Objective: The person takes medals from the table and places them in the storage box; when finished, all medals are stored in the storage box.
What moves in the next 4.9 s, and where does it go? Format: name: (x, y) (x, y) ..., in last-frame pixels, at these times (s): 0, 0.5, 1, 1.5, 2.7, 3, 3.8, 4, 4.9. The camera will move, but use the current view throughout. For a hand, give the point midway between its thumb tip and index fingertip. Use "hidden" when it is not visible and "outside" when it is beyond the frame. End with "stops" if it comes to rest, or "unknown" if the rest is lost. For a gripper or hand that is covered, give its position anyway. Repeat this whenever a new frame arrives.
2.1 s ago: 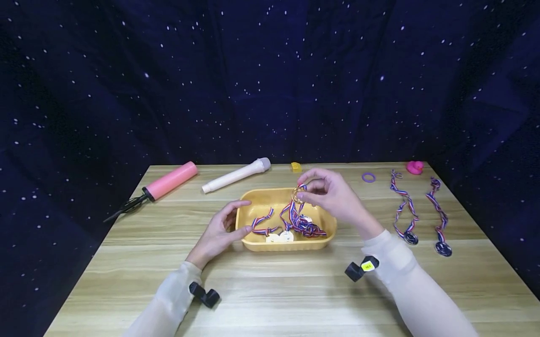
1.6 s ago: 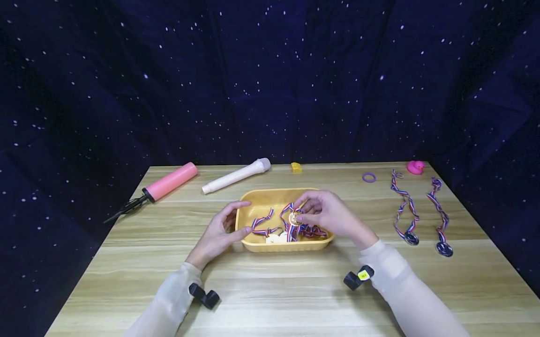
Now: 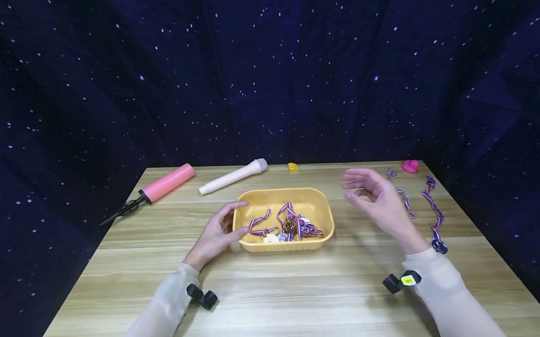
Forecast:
silver medal with looped striped ribbon: (410, 213) (410, 213) (410, 213) (410, 213) (403, 237) (403, 236) (398, 227) (397, 223) (398, 193)
right hand: (339, 184) (384, 193) (403, 210) (396, 225) (394, 234) (395, 234) (392, 223) (390, 222) (390, 190)

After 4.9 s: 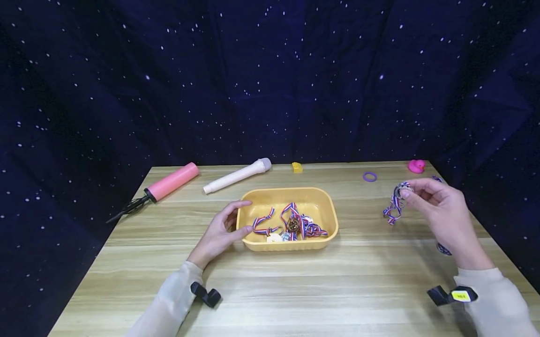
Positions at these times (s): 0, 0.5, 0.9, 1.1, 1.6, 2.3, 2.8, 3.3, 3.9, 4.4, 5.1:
silver medal with looped striped ribbon: (403, 191) (385, 159) (361, 126) (347, 125) (319, 155) (308, 190) (302, 207) (296, 224) (295, 230) stops
right hand: (395, 190) (377, 157) (352, 127) (340, 122) (313, 153) (303, 189) (299, 204) (293, 215) (299, 201) (338, 182) (405, 186)

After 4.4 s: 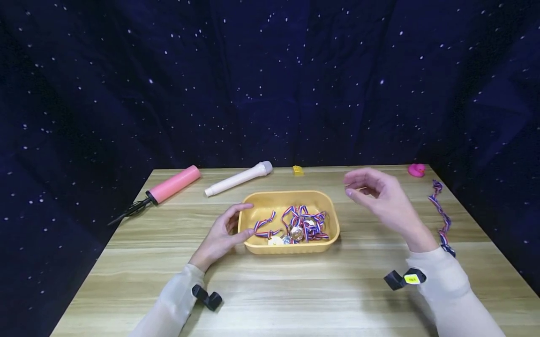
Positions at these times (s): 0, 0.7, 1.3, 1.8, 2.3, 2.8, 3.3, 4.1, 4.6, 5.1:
silver medal with twisted striped ribbon: (449, 251) (449, 251) (449, 251) (449, 251) (447, 250) (445, 249) (446, 249) (427, 238) (417, 223) (399, 201)
right hand: (339, 185) (406, 189) (438, 220) (434, 229) (430, 242) (431, 245) (431, 248) (414, 237) (406, 223) (389, 202)

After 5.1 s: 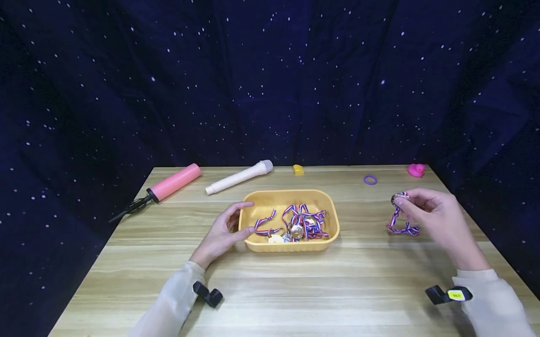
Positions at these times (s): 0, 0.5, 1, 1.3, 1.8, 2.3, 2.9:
silver medal with twisted striped ribbon: (399, 199) (389, 158) (358, 124) (330, 123) (292, 155) (285, 187) (284, 210)
right hand: (389, 201) (377, 161) (345, 127) (319, 127) (285, 152) (282, 186) (279, 207)

